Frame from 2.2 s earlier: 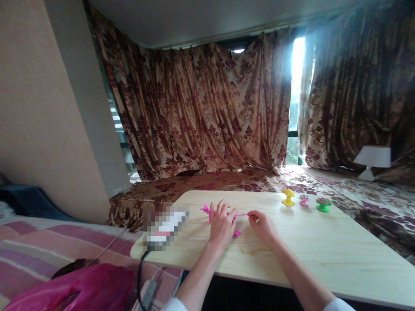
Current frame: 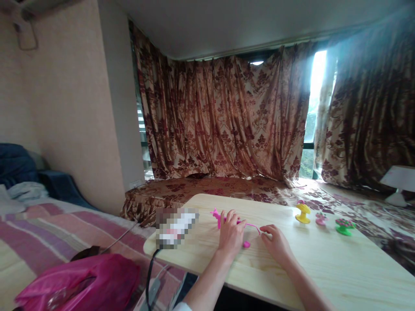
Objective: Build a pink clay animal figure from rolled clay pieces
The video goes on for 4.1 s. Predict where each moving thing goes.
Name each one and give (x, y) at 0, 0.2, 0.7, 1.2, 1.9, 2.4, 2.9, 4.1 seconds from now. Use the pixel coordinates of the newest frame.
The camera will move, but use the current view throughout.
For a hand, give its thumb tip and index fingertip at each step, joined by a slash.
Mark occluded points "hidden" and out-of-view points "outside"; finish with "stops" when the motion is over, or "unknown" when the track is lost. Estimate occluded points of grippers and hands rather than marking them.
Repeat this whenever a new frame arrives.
left hand: (245, 226)/(249, 223) (245, 225)/(249, 223) (242, 228)/(248, 221) (242, 228)/(248, 224) (242, 227)/(247, 225) (242, 227)/(247, 225) (243, 227)/(248, 224) (217, 249)/(223, 241)
right hand: (260, 232)/(260, 230) (259, 232)/(260, 230) (259, 231)/(259, 228) (255, 228)/(255, 224) (257, 231)/(257, 226) (259, 233)/(259, 231) (259, 235)/(259, 231) (239, 227)/(238, 221)

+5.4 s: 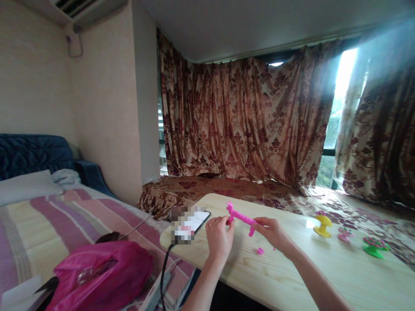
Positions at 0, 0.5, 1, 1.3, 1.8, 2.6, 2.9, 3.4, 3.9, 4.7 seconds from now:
pink clay animal figure: (243, 219) (250, 209) (249, 211) (248, 212) (242, 208) (251, 216) stops
green clay mushroom: (375, 247) (375, 247) (375, 247) (375, 247) (375, 247) (375, 247) (375, 247) (371, 241) (312, 223) hidden
left hand: (232, 221)/(234, 222) (226, 217)/(230, 215) (236, 220)/(238, 210) (234, 217)/(236, 211) (221, 231)/(224, 228) (232, 245)/(235, 242) (234, 246)/(235, 240) (233, 245)/(235, 239) (234, 247)/(236, 241) (236, 248)/(238, 245)
right hand: (253, 223)/(250, 226) (264, 216)/(258, 218) (264, 218)/(256, 221) (263, 219)/(255, 219) (254, 206)/(251, 205) (291, 224)/(291, 219) (385, 250)/(403, 244) (370, 239)/(379, 239) (313, 221)/(314, 216) unknown

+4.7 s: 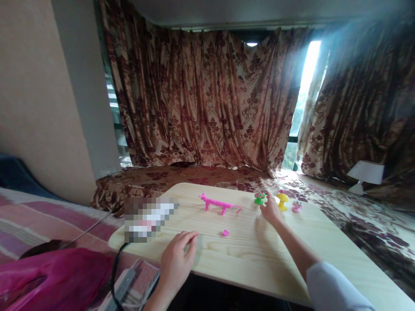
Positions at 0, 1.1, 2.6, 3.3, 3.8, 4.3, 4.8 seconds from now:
pink clay animal figure: (217, 204) (218, 195) (198, 202) (204, 199) (204, 203) (208, 196) (195, 210)
left hand: (196, 239)/(199, 235) (206, 222)/(212, 221) (213, 212)/(217, 208) (210, 219)/(211, 207) (190, 210)/(201, 206) (181, 215)/(194, 214) (186, 213)/(195, 216)

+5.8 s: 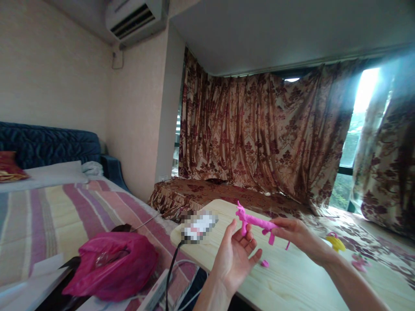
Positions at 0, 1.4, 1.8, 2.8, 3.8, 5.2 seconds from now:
pink clay animal figure: (256, 222) (257, 220) (262, 225) (269, 233) (266, 235) (264, 232)
left hand: (239, 224)/(247, 227) (265, 239)/(268, 242) (256, 265)/(257, 263) (257, 249)/(260, 249) (268, 241)/(277, 239) (276, 243)/(282, 246)

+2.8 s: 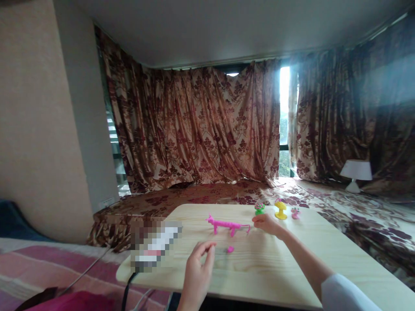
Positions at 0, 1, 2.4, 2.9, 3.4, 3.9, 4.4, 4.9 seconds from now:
left hand: (214, 247)/(218, 244) (229, 231)/(236, 226) (235, 231)/(241, 230) (234, 232)/(241, 229) (233, 233)/(240, 229) (234, 233)/(240, 229) (233, 235)/(240, 229) (227, 231)/(234, 228)
right hand: (252, 222)/(251, 219) (248, 229)/(247, 225) (257, 231)/(257, 227) (255, 234)/(255, 229) unknown

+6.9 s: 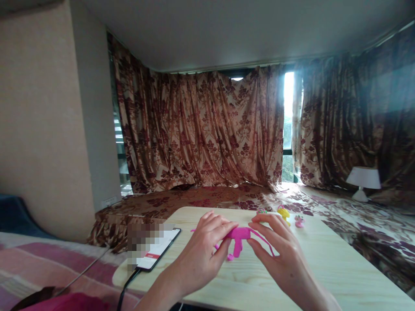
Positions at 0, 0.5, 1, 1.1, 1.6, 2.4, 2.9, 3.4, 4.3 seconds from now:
pink clay animal figure: (230, 232) (230, 232) (217, 220) (215, 223) (215, 226) (214, 234) stops
left hand: (233, 239)/(244, 227) (233, 239)/(246, 227) (221, 224)/(229, 221) (221, 226)/(228, 225) (219, 229)/(226, 228) (219, 237)/(224, 234) (205, 268)/(211, 259) (202, 278)/(207, 277) (203, 278)/(209, 276)
right hand: (252, 239)/(247, 229) (253, 239)/(246, 229) (263, 237)/(257, 225) (261, 238)/(256, 232) (241, 239)/(241, 234) (246, 243)/(247, 241) (251, 242)/(246, 241) (250, 246)/(247, 244) (250, 245)/(247, 244)

